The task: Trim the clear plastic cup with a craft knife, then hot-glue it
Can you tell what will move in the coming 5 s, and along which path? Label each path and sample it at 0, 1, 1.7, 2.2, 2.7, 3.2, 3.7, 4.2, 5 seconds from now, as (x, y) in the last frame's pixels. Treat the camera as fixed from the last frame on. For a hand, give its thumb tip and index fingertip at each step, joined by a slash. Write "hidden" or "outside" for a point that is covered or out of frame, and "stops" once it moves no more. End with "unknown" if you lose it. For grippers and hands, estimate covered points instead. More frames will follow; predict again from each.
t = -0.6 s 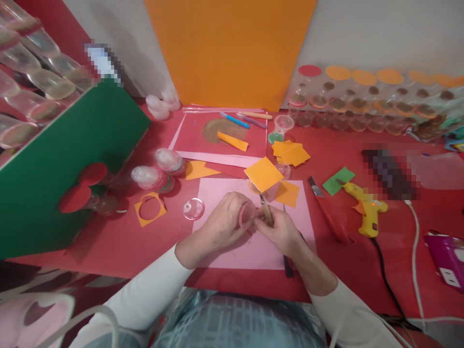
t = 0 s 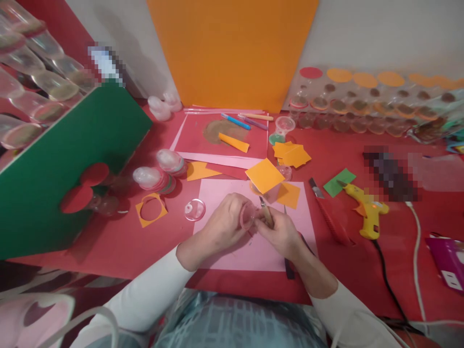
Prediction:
clear plastic cup with pink rim: (248, 216) (249, 216) (242, 210) (238, 207) (245, 214) (236, 205) stops
craft knife with wooden handle: (266, 213) (263, 217) (268, 215) (264, 214) (263, 217) (262, 216) (255, 214) (253, 216) (252, 215)
left hand: (253, 220)/(251, 214) (250, 221)/(252, 214) (252, 218)/(244, 202) (252, 215)/(239, 200) (253, 221)/(244, 205) (242, 213)/(236, 196) (234, 209)/(234, 205) stops
right hand: (255, 220)/(259, 225) (259, 222)/(267, 226) (261, 217)/(270, 226) (261, 216)/(257, 219) (259, 219)/(265, 228) (264, 220)/(253, 211) (266, 219)/(254, 211) (267, 223)/(252, 214) (266, 224)/(252, 213)

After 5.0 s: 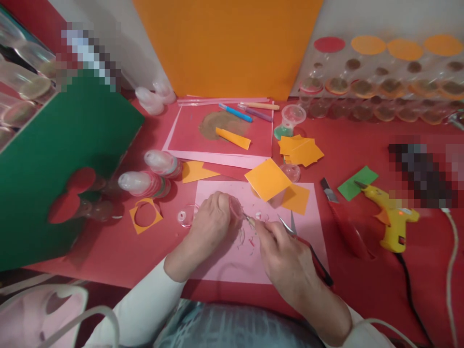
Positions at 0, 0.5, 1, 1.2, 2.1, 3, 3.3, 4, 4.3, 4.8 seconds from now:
right hand: (269, 234)/(253, 220) (268, 233)/(254, 220) (266, 230)/(254, 219) (264, 228)/(254, 219) (260, 226)/(253, 217) (260, 226)/(253, 217) (263, 226)/(254, 218) (266, 227)/(254, 217) (263, 226)/(253, 217) (259, 225)/(252, 215)

